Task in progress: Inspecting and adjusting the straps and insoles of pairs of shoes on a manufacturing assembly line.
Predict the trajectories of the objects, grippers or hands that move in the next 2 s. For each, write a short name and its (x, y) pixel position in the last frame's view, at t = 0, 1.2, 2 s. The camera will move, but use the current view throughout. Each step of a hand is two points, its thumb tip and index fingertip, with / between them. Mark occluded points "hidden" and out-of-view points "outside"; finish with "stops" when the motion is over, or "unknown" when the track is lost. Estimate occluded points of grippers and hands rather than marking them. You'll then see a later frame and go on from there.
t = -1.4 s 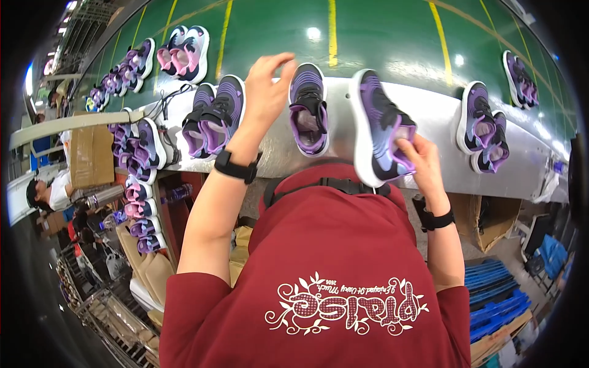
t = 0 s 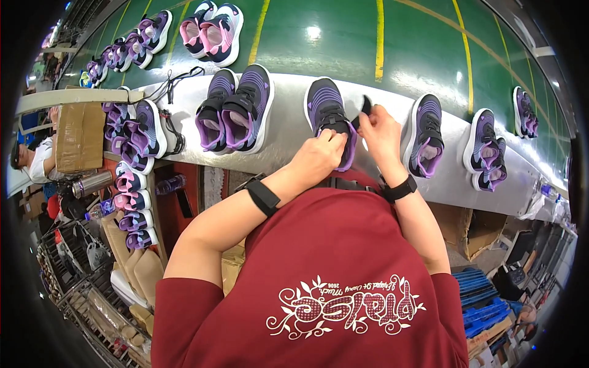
purple and black strap sneaker: (329, 120) (407, 158) (400, 169)
left hand: (336, 149)/(345, 137) (379, 193)/(381, 130) (389, 177)/(369, 190)
right hand: (364, 116)/(364, 120) (403, 68)/(405, 80) (397, 81)/(397, 88)

